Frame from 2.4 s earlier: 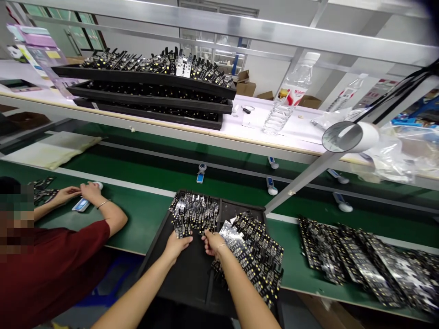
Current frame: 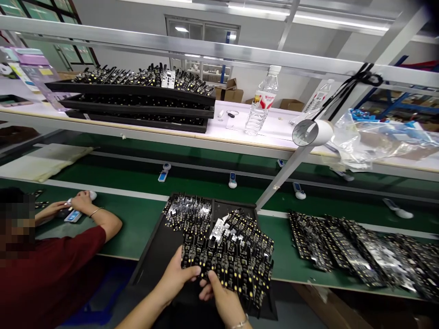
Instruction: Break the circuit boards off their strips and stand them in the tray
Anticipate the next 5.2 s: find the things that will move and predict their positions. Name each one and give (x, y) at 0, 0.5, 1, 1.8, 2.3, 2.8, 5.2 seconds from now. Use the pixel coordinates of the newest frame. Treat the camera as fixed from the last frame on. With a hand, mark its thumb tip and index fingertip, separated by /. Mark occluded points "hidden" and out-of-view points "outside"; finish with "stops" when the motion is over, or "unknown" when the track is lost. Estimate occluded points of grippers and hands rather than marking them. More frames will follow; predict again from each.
black circuit board strip: (221, 262) (220, 271) (207, 264) (189, 254) (182, 220) hidden hidden
left hand: (201, 265)/(196, 249) (198, 259)/(197, 242) (201, 273)/(200, 248) (189, 268)/(186, 251) (176, 225)/(170, 220) (176, 240)/(175, 228) unknown
right hand: (212, 270)/(201, 291) (205, 275)/(194, 300) unknown

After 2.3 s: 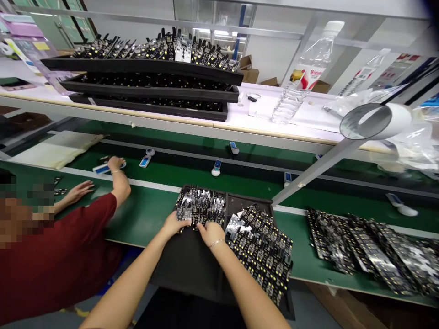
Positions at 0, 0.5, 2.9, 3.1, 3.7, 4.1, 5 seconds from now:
black circuit board strip: (259, 256) (259, 256) hidden (226, 263) (207, 244) (204, 231) (202, 232)
left hand: (189, 220)/(183, 214) (191, 236)/(189, 223) unknown
right hand: (201, 225)/(205, 233) (250, 281)/(248, 256) unknown

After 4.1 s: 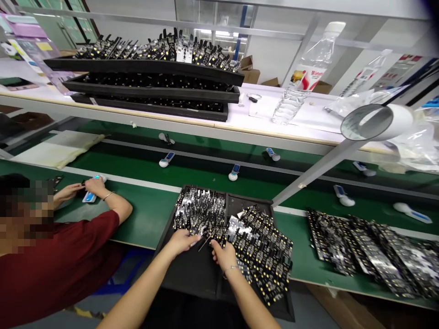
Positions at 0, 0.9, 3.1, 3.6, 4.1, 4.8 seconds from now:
black circuit board strip: (261, 251) (261, 251) (231, 267) (217, 265) (216, 263) (201, 259)
left hand: (200, 236)/(195, 234) (196, 238)/(193, 230) (218, 275)/(212, 269) (200, 276)/(204, 257) (203, 276)/(205, 254) (197, 276)/(198, 252)
right hand: (213, 238)/(213, 248) (221, 242)/(225, 249) (222, 282)/(217, 274) (209, 290)/(206, 283) (207, 279)/(204, 276) (200, 274)/(205, 286)

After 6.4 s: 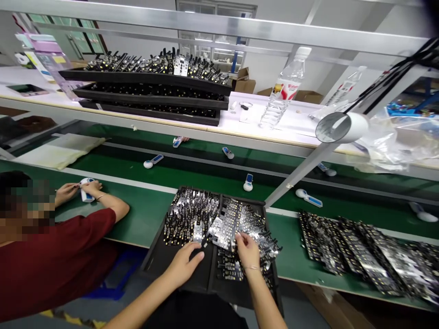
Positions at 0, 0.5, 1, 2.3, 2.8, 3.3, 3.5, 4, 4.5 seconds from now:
black circuit board strip: (234, 227) (237, 226) (220, 238) (209, 270) (217, 272) (216, 273) (214, 264) (209, 270) (194, 248)
left hand: (200, 255)/(202, 247) (192, 263)/(193, 255) (192, 257)/(199, 246) (209, 270)/(206, 263) (208, 279)/(206, 264) (204, 276)/(206, 260) (207, 275)/(206, 262) (202, 270)/(205, 260) (200, 262)/(194, 257)

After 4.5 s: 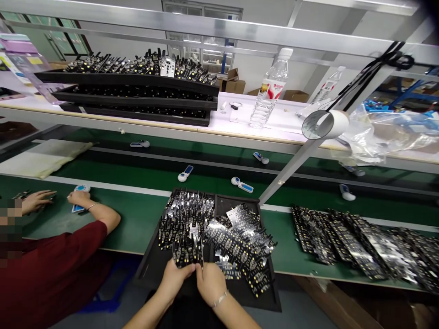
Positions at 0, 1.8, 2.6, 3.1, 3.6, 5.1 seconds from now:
black circuit board strip: (237, 247) (234, 262) (215, 272) (226, 271) (214, 270) (195, 249)
left hand: (196, 264)/(190, 260) (208, 259)/(208, 246) (198, 279)/(188, 245) (201, 283)/(199, 246) (203, 275)/(198, 242) (193, 251)/(186, 233)
right hand: (200, 260)/(199, 273) (240, 263)/(238, 258) (215, 290)/(207, 293) unknown

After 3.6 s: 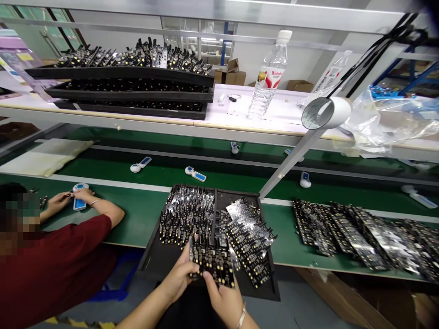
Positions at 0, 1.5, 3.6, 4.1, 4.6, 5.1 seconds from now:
black circuit board strip: (212, 261) (195, 242) hidden hidden hidden hidden
black circuit board strip: (248, 251) (248, 251) (225, 262) (217, 260) (214, 260) (208, 256)
left hand: (202, 265)/(198, 235) (193, 243)/(186, 226) (208, 266)/(205, 260) (205, 267)/(205, 254) (205, 263)/(207, 251) (207, 265)/(202, 254)
right hand: (206, 275)/(205, 275) (218, 245)/(221, 254) (212, 270)/(205, 281) (213, 275)/(207, 286) unknown

